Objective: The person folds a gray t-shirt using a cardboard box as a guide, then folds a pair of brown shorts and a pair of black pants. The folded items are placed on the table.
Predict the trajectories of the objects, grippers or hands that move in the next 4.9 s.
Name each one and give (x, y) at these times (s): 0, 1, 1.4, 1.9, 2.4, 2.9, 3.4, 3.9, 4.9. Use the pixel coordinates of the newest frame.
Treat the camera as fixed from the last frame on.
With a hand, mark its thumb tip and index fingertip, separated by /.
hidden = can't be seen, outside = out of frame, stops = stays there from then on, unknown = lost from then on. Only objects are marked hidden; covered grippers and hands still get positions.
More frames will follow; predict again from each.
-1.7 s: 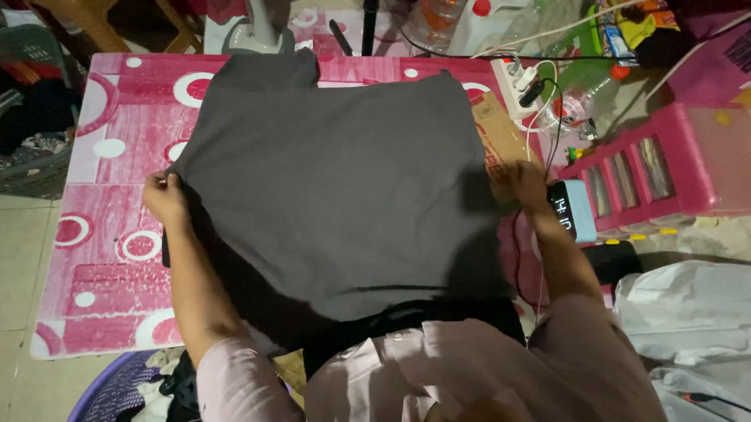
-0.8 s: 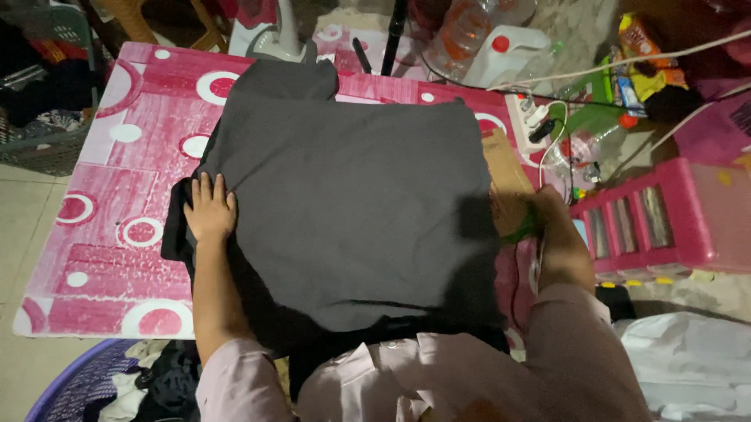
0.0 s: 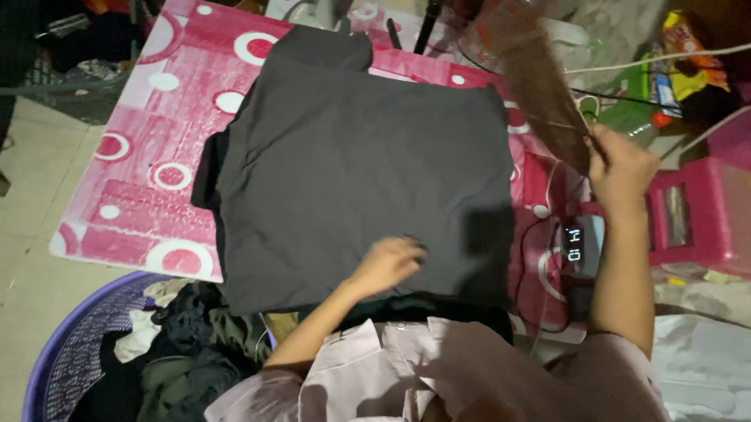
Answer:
gray t-shirt: (366, 188) (366, 188) (366, 188) (366, 188) (373, 182) (375, 157) (377, 155) (369, 152) (376, 163)
flat printed cardboard piece: (542, 88) (281, 152) (278, 151) (270, 153) (262, 119) stops
left hand: (417, 269)/(421, 255) (231, 198)/(221, 194) (233, 196)/(222, 189) (232, 203)/(218, 198) (240, 289)/(247, 294) (242, 145)/(251, 146) (268, 195)/(257, 179) (270, 147)/(263, 140) (268, 184)/(251, 163)
right hand: (594, 145)/(593, 132) (332, 123)/(331, 117) (329, 125)/(326, 117) (308, 150)/(305, 115) (291, 207)/(273, 186) (297, 175)/(275, 155) (300, 186)/(282, 163) (291, 175)/(270, 150) (415, 276)/(414, 267)

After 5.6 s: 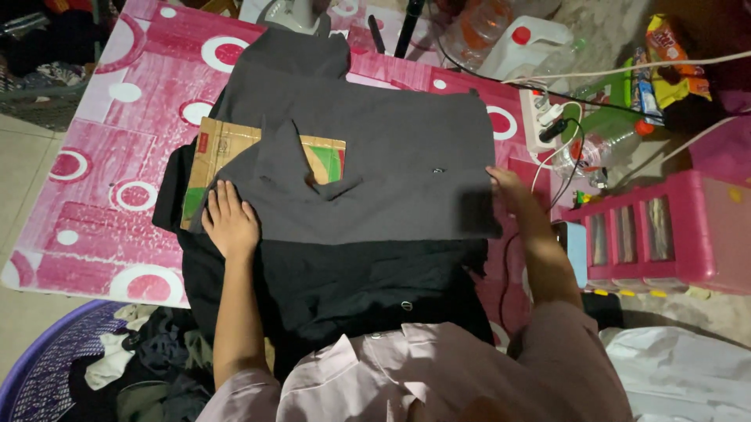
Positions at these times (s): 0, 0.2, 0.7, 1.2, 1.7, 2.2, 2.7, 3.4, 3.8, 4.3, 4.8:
gray t-shirt: (364, 158) (360, 157) (362, 150) (362, 150) (355, 151) (360, 148) (366, 158) (365, 162) (364, 156) (355, 170) (357, 172)
left hand: (245, 202)/(226, 180) (245, 201)/(226, 179) (246, 197)/(228, 175) (247, 195)/(228, 174) (245, 196)/(224, 174) (249, 192)/(229, 170) (249, 191)/(228, 169) (258, 177)/(244, 166) (265, 167)/(265, 144) (250, 167)/(244, 138) (227, 162)/(218, 160)
right hand: (487, 167)/(484, 170) (484, 196)/(489, 193) (488, 232)/(501, 226) (494, 236)/(508, 231) (385, 208)/(385, 199) (286, 139)/(292, 111) (321, 100)/(331, 76) (328, 51)/(346, 45) (320, 33)/(331, 40) (316, 227)/(308, 223) (337, 224)/(334, 218)

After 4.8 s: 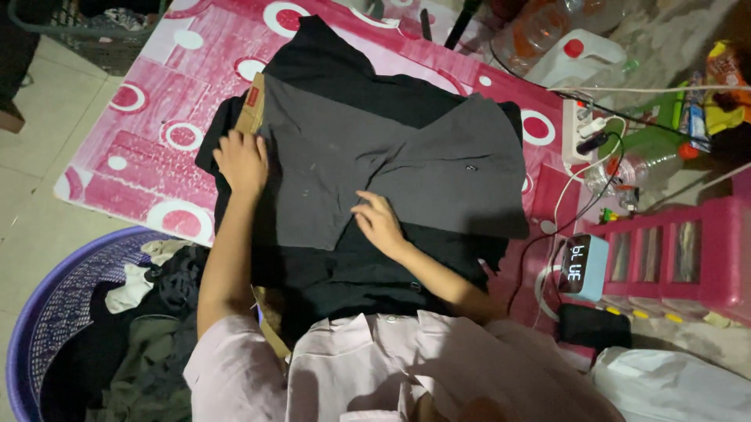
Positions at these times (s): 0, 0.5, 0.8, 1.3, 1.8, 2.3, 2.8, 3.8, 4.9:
gray t-shirt: (381, 170) (380, 172) (378, 170) (379, 173) (386, 174) (382, 177) (367, 170) (373, 172) (361, 176)
left hand: (262, 139)/(254, 136) (257, 173)/(251, 174) (259, 120)/(264, 129) (312, 139)/(299, 122) (335, 137)/(321, 113) (353, 146)/(340, 125) (381, 169)/(373, 166) (398, 181)/(406, 169) (468, 241)/(475, 227)
right hand: (356, 214)/(354, 208) (347, 200)/(357, 208) (368, 169)/(368, 172) (355, 228)/(356, 205) (454, 136)/(445, 125) (523, 219)/(522, 211) (489, 157)/(504, 149) (483, 210)/(489, 198) (517, 230)/(523, 221)

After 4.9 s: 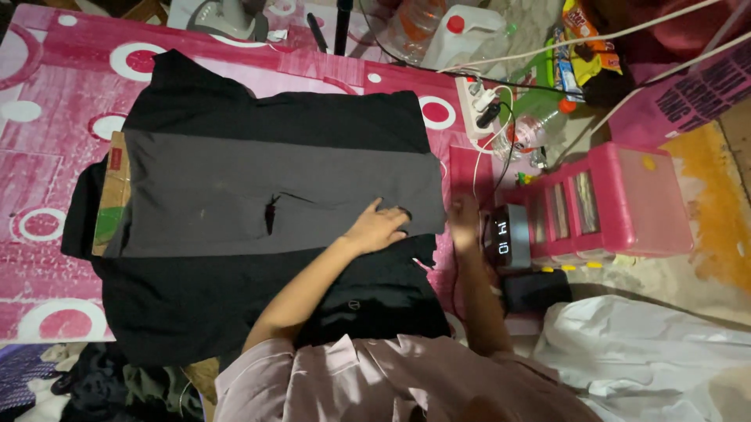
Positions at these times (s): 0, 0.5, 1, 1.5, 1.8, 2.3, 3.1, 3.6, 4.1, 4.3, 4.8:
gray t-shirt: (282, 197) (283, 195) (283, 192) (269, 202) (271, 193) (267, 173) (180, 181) (191, 196) (244, 221) (245, 221) (236, 218)
flat printed cardboard piece: (113, 193) (113, 193) (113, 193) (113, 193) (113, 193) (113, 193) (113, 193) (109, 248) (136, 190) (242, 139) (244, 139)
left hand: (401, 236)/(403, 220) (241, 182)/(224, 166) (315, 200)/(296, 174) (398, 199)/(397, 192) (382, 223)/(382, 209) (262, 209)/(252, 183) (274, 199)/(264, 180) (196, 247)/(174, 254) (161, 202)/(151, 199) (139, 184)/(140, 188) (127, 180)/(126, 180)
right hand: (450, 207)/(453, 197) (426, 145)/(429, 153) (461, 157)/(457, 158) (450, 218)/(423, 218) (425, 172)/(409, 180) (383, 106)/(372, 99) (178, 142)/(165, 118) (237, 152)/(239, 134) (302, 211)/(314, 213) (287, 181)/(286, 174) (241, 134)/(237, 131)

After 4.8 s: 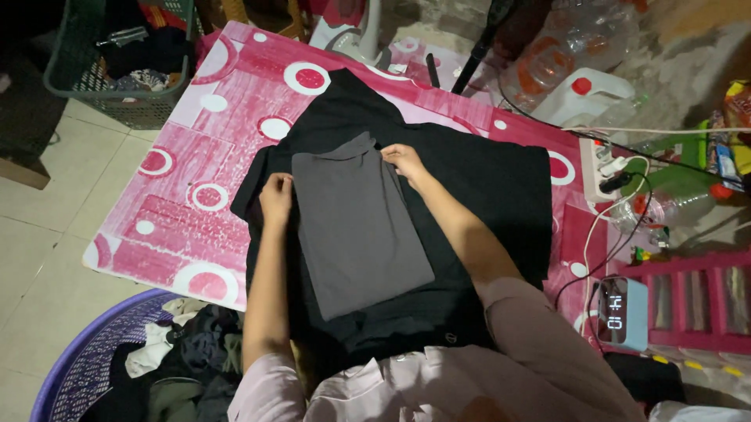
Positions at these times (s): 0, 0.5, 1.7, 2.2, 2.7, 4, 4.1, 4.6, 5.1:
gray t-shirt: (359, 229) (364, 229) (362, 232) (368, 242) (364, 249) (363, 239) (362, 238) (362, 243) (366, 251)
flat printed cardboard piece: (340, 181) (288, 203) (288, 203) (288, 203) (288, 203) (288, 203) (288, 203) hidden hidden
left hand: (289, 175)/(287, 175) (299, 166)/(293, 153) (290, 195)/(300, 175) (303, 189)/(318, 175) (300, 192)/(306, 189) (324, 168)/(330, 164) (323, 165)/(324, 152) (290, 180)/(281, 151) (300, 204)/(293, 166)
right hand: (383, 155)/(379, 152) (373, 141)/(371, 137) (394, 164)/(388, 146) (385, 169)/(365, 157) (380, 173)/(372, 173) (403, 148)/(373, 157) (394, 149)/(373, 156) (392, 171)/(376, 145) (386, 175)/(374, 162)

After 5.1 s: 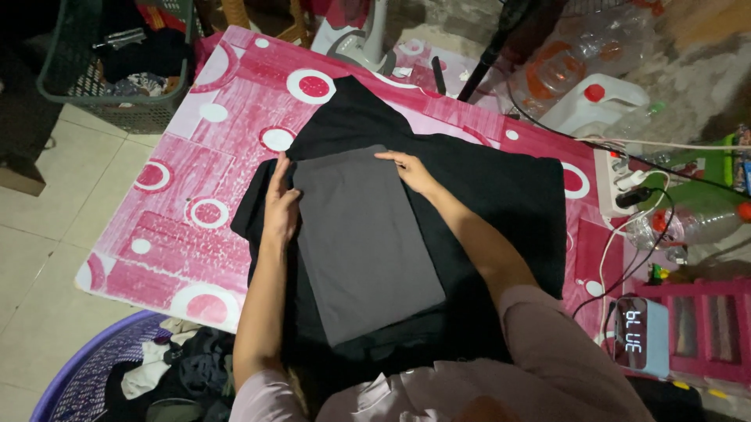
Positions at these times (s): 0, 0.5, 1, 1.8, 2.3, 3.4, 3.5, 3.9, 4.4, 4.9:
gray t-shirt: (366, 244) (375, 247) (377, 251) (374, 251) (373, 249) (371, 240) (369, 240) (369, 169) (375, 215) (376, 223)
flat printed cardboard piece: hidden hidden hidden (353, 177) (346, 174) (335, 172) (341, 169) (378, 105) (393, 283) hidden
left hand: (298, 196)/(291, 158) (306, 206)/(326, 180) (321, 189)/(335, 176) (313, 199)/(316, 194) (299, 187)/(291, 180) (355, 252)/(340, 230) (320, 217)/(296, 206) (311, 159)/(282, 129) (342, 290)/(344, 276) (346, 299)/(344, 289)
right hand: (386, 166)/(374, 154) (391, 171)/(381, 157) (394, 173)/(385, 161) (394, 169)/(387, 171) (387, 162)/(391, 166) (372, 169)/(380, 143) (384, 161)/(398, 149) (435, 135)/(439, 111) (439, 272)/(436, 256) (439, 277)/(434, 270)

